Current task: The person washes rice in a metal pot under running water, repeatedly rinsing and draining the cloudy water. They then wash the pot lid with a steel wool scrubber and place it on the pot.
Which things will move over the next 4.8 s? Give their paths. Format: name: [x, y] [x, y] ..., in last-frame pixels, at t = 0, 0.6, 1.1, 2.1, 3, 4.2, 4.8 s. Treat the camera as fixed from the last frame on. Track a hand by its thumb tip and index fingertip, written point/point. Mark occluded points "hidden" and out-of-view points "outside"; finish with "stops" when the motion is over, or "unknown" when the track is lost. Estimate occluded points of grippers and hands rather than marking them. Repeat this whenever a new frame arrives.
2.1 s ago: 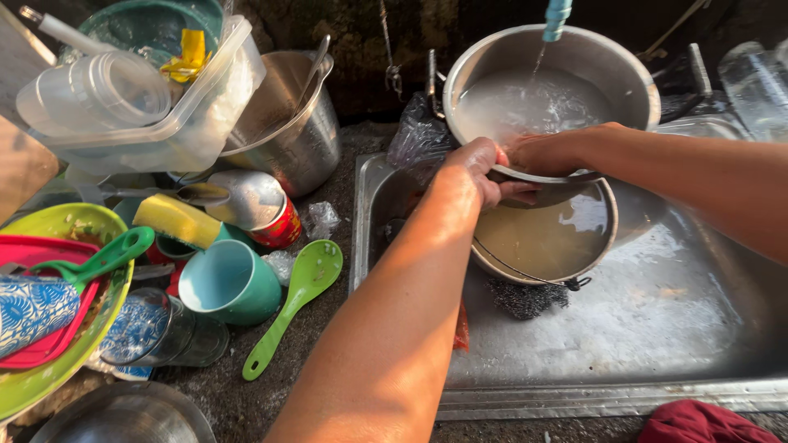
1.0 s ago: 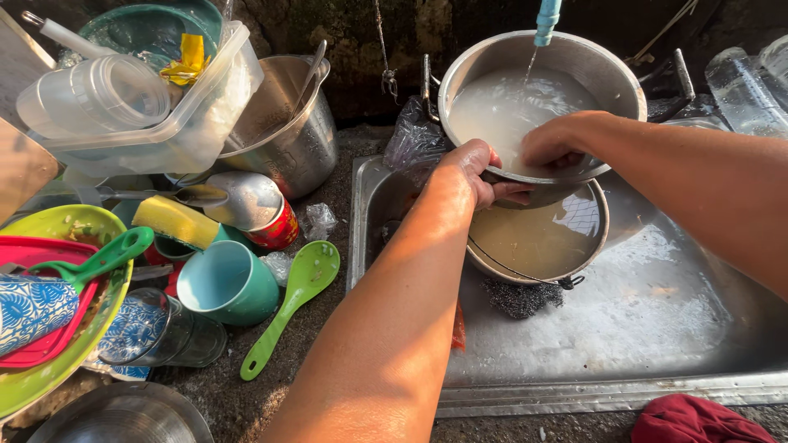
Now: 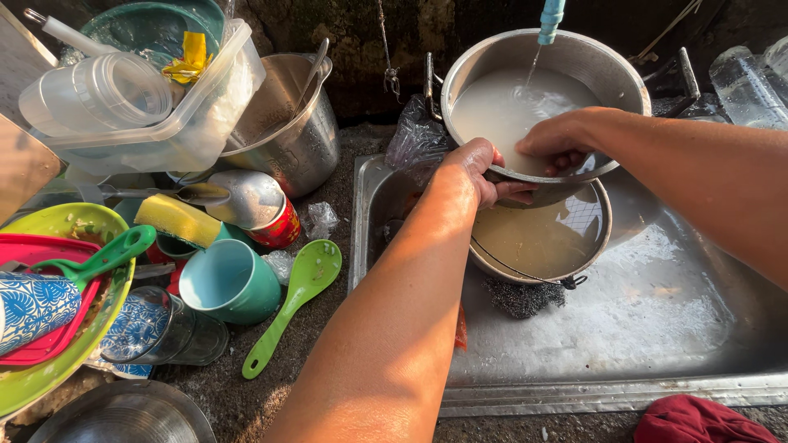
left hand: [499, 161]/[502, 166] [500, 162]/[502, 169] [498, 161]/[503, 164] [503, 162]/[506, 170] [502, 160]/[501, 166] [498, 159]/[504, 159] [472, 117]/[506, 143]
right hand: [521, 154]/[540, 171] [524, 156]/[544, 169] [522, 129]/[518, 144] [532, 152]/[492, 134] [564, 136]/[528, 141] [567, 200]/[563, 219] [485, 85]/[478, 98]

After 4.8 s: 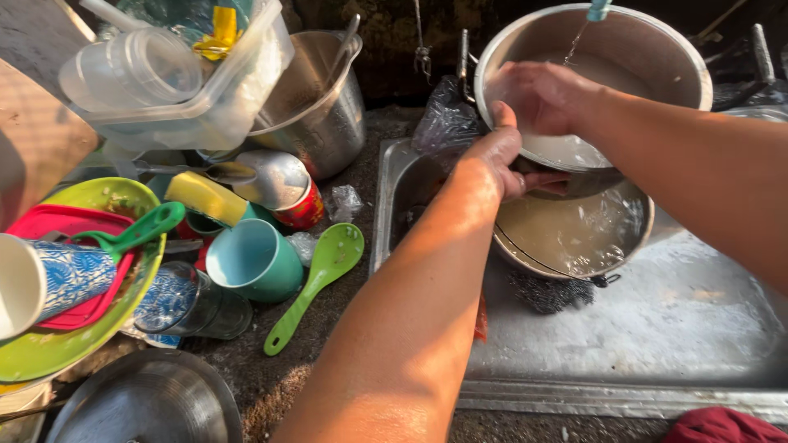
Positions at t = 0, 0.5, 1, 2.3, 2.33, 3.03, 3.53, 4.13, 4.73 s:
large metal rice pot with black handles: [592, 94] [577, 93] [588, 97] [576, 96] [577, 97] [588, 131] [540, 223] [390, 365] [397, 363]
left hand: [503, 103]/[537, 130] [497, 101]/[532, 131] [499, 105]/[534, 140] [522, 123]/[534, 139] [526, 129]/[535, 143] [557, 209]/[553, 190] outside outside outside
right hand: [518, 69]/[510, 83] [595, 171]/[570, 185] [533, 73]/[521, 80] unknown

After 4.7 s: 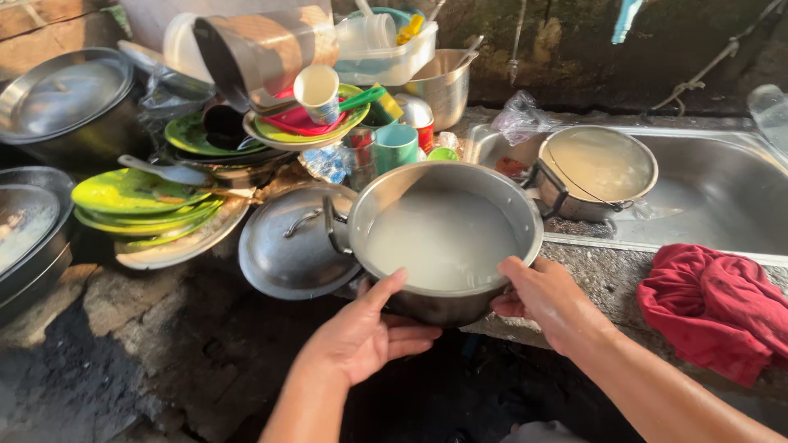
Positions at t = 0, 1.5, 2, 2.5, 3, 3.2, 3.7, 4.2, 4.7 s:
large metal rice pot with black handles: [445, 236] [398, 241] [398, 241] [398, 241] [398, 241] [398, 241] [398, 241] hidden hidden
domed metal pot lid: [302, 241] [332, 35] [558, 68] [557, 91] [576, 126] [553, 126] [577, 116] [589, 123] [583, 123]
steel wool scrubber: [569, 228] [569, 228] [614, 214] [661, 210] [583, 68] [551, 92] [564, 82] [566, 85] [566, 76]
left hand: [392, 282]/[397, 285] [311, 45]/[316, 58] [542, 32]/[541, 42] [538, 38]/[539, 47] [568, 47]/[567, 71] [544, 63]/[540, 80] [551, 60]/[550, 78] [545, 60]/[561, 78] [547, 55]/[557, 81]
right hand: [501, 263]/[494, 271] [545, 225]/[536, 238] [629, 229]/[604, 210] [648, 193]/[656, 193] [584, 54]/[580, 43] [591, 36]/[591, 23] [583, 39]/[591, 27] [568, 59]/[569, 51] [580, 40]/[579, 43]

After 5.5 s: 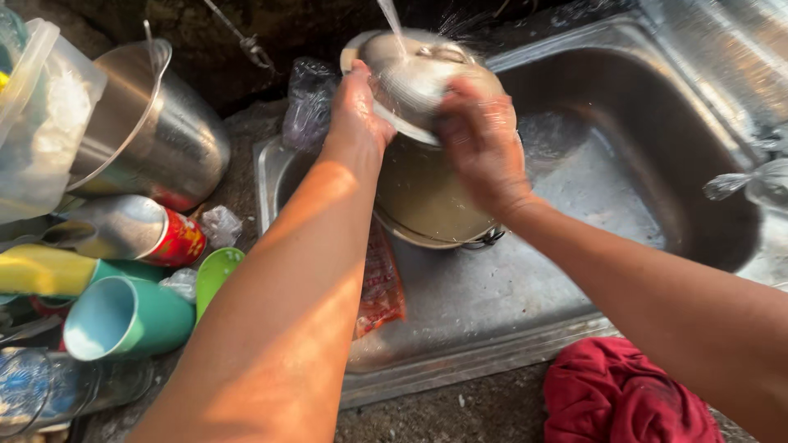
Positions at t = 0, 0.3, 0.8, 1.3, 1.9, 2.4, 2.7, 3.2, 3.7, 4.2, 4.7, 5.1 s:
domed metal pot lid: [425, 89] [443, 103] [424, 113] [428, 112] [429, 115] [450, 143] [455, 147] [450, 138] [473, 142] [476, 132] [463, 128] [463, 134]
steel wool scrubber: [451, 126] [402, 126] [407, 185] [489, 170] [491, 158] [518, 119] [493, 98] [460, 87] [413, 121] [394, 139] [507, 145] [402, 111]
left hand: [355, 63]/[382, 60] [358, 84]/[386, 86] [353, 115]/[374, 119] [352, 116]/[371, 124] [350, 123]/[363, 127] [365, 131]/[385, 152] [354, 136]/[384, 160] [350, 124]/[381, 153] [369, 122]/[397, 132] [361, 121]/[399, 126] [395, 133]/[414, 136] [386, 126]/[406, 138]
right hand: [455, 123]/[453, 109] [421, 121]/[410, 104] [411, 190]/[403, 173] [495, 170]/[483, 160] [500, 151]/[495, 132] [522, 98]/[520, 88] [474, 76]/[476, 84] [446, 71]/[451, 69] [404, 99]/[408, 95] [381, 121]/[385, 115] [507, 122]/[507, 106] [406, 85]/[413, 85]

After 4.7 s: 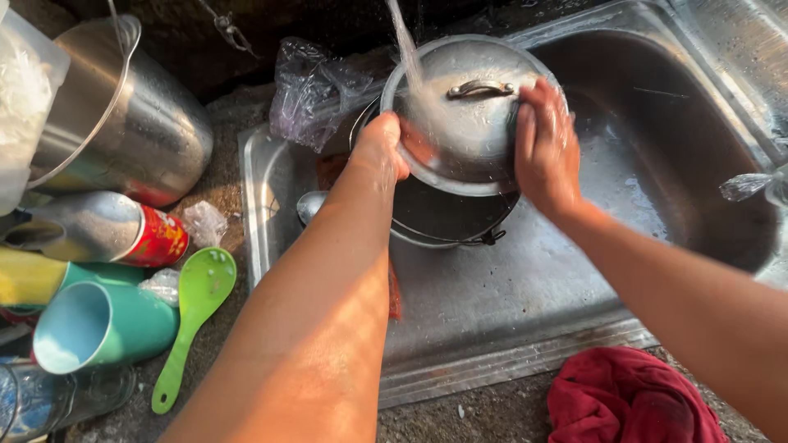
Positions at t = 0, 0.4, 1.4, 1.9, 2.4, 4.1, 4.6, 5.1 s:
domed metal pot lid: [472, 114] [471, 121] [575, 48] [447, 96] [485, 116] [448, 110] [436, 99] [438, 104]
steel wool scrubber: [522, 138] [407, 95] [450, 80] [482, 70] [444, 62] hidden hidden [420, 50]
left hand: [398, 118]/[418, 121] [389, 111]/[410, 124] [475, 29]/[491, 30] [387, 106]/[380, 45] [415, 122]/[402, 60] [398, 127]/[385, 86] [383, 105]/[379, 56] [380, 113]/[350, 50]
right hand: [523, 112]/[523, 94] [411, 67]/[418, 66] unknown

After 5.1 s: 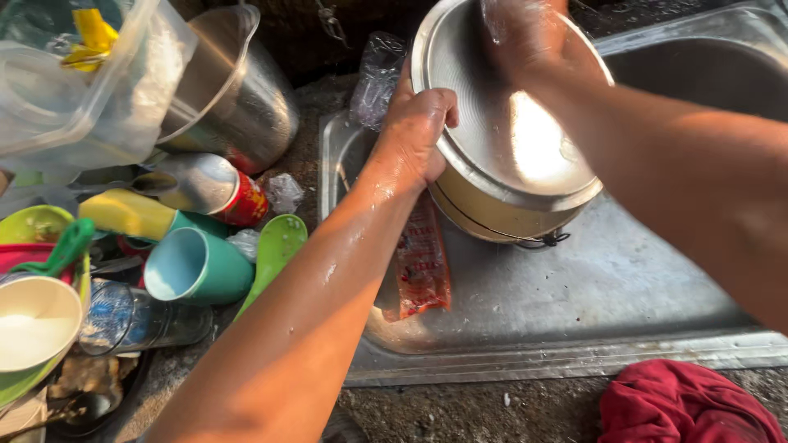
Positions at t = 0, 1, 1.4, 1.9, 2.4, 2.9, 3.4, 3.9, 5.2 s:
domed metal pot lid: [511, 101] [601, 32] [510, 56] [550, 77] [564, 56] [581, 42] [535, 73] [519, 83] [511, 80]
steel wool scrubber: [495, 49] [648, 142] [676, 38] [533, 35] [536, 112] [510, 84] [482, 54] [453, 24] [431, 37]
left hand: [454, 105]/[431, 46] outside [443, 24]/outside [457, 29]/[458, 21] outside [457, 8]/[502, 27] [429, 9]/[457, 10] [405, 9]/[472, 13] [392, 36]/[433, 60]
right hand: [496, 9]/[505, 7] [683, 63]/[732, 29] outside [510, 46]/outside [530, 132]/[518, 87] outside [435, 18]/[453, 17] [463, 24]/[460, 17] [443, 23]/[451, 39]

